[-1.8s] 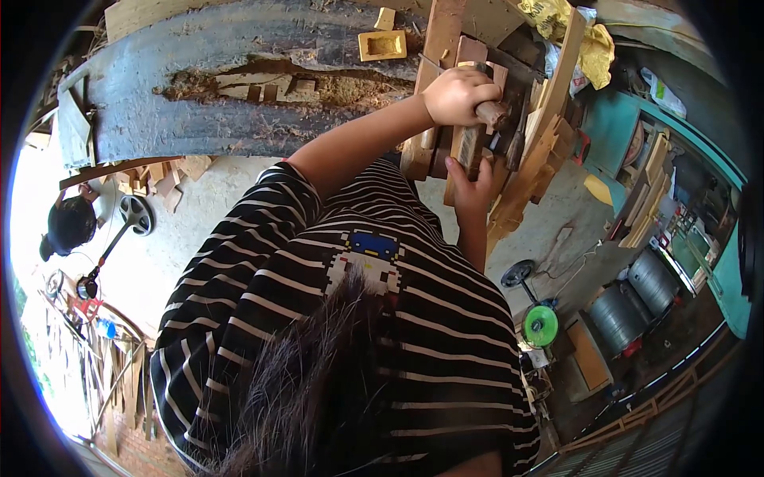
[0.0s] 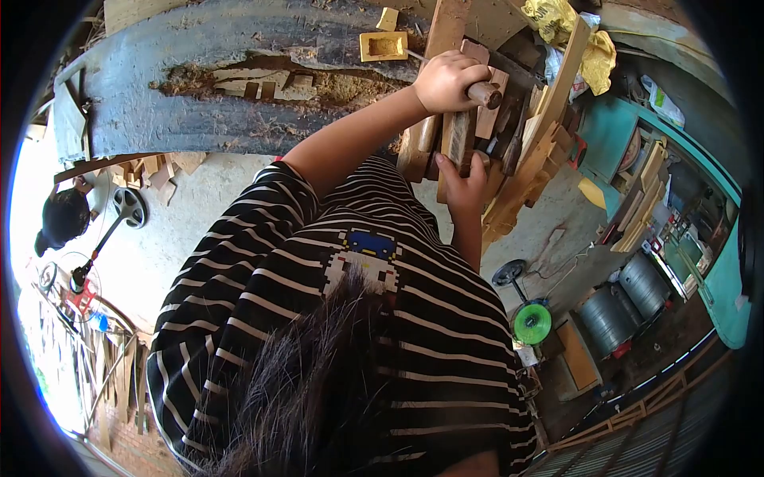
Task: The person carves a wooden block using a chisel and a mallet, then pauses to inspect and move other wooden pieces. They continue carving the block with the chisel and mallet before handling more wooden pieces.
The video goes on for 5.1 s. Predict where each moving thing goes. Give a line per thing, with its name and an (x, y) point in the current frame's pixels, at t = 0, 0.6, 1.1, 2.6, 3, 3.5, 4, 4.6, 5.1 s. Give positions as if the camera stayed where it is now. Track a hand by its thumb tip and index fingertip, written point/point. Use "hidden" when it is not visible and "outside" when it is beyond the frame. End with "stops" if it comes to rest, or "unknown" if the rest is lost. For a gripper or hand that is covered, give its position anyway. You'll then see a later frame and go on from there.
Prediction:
chisel with a round wooden handle: (454, 80) (460, 61) (459, 50) (457, 48) (458, 56) (452, 55) (447, 56) (449, 83) (452, 78)
yellow and dark wooden club mallet: (458, 131) (538, 134) (548, 92) (550, 52) (595, 82) (498, 50) (510, 55) (544, 116) (532, 135)
left hand: (484, 93)/(484, 78) (500, 70)/(488, 57) (500, 57)/(487, 43) (494, 52)/(482, 42) (494, 63)/(484, 50) (490, 61)/(478, 48) (484, 64)/(473, 52) (474, 100)/(480, 87) (479, 89)/(483, 77)
right hand: (441, 156)/(453, 150) (515, 164)/(518, 161) (525, 134)/(529, 132) (513, 92)/(533, 91) (524, 95)/(547, 97) (475, 91)/(502, 83) (489, 99)/(504, 97) (511, 155)/(521, 147) (494, 176)/(507, 167)

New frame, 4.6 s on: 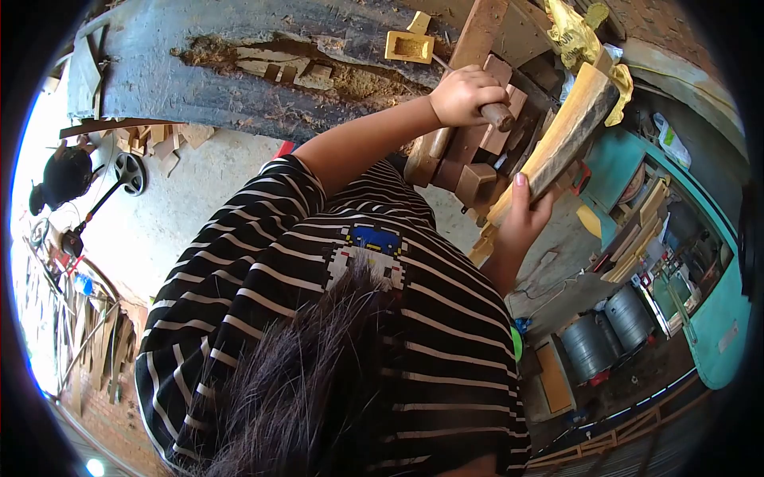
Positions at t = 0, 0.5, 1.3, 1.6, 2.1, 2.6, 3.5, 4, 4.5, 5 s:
chisel with a round wooden handle: (473, 95) (476, 91) (478, 89) (477, 86) (475, 84) (474, 81) (482, 74) (474, 71) (477, 66) (476, 60)
yellow and dark wooden club mallet: (560, 141) (545, 156) (556, 152) (552, 142) (546, 134) (545, 133) (578, 143) (525, 89) (527, 73) (553, 82)
left hand: (495, 115)/(502, 103) (500, 105)/(507, 94) (507, 105)/(506, 92) (503, 101)/(507, 88) (502, 99)/(506, 86) (504, 94)/(506, 81) (516, 89)/(510, 76) (512, 80)/(501, 68) (514, 74)/(505, 61) (513, 69)/(504, 53)
right hand: (524, 173)/(533, 167) (504, 191)/(517, 184) (517, 186)/(526, 182) (515, 178)/(525, 173) (511, 172)/(522, 168) (511, 173)/(524, 165) (515, 175)/(533, 165) (513, 117)/(530, 116) (508, 104)/(521, 105) (531, 109)/(544, 108)

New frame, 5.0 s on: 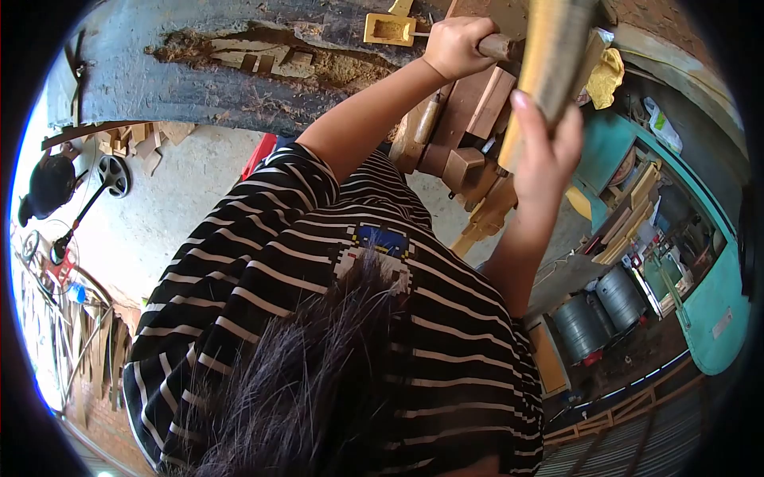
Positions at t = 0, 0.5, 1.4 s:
chisel with a round wooden handle: (462, 42) (466, 54) (461, 59)
yellow and dark wooden club mallet: (548, 66) (614, 109) (618, 148)
left hand: (502, 50)/(492, 34) (500, 66)/(497, 51) (498, 73)/(493, 58)
right hand: (524, 94)/(537, 92) (559, 114)/(567, 113) (560, 151)/(546, 140)

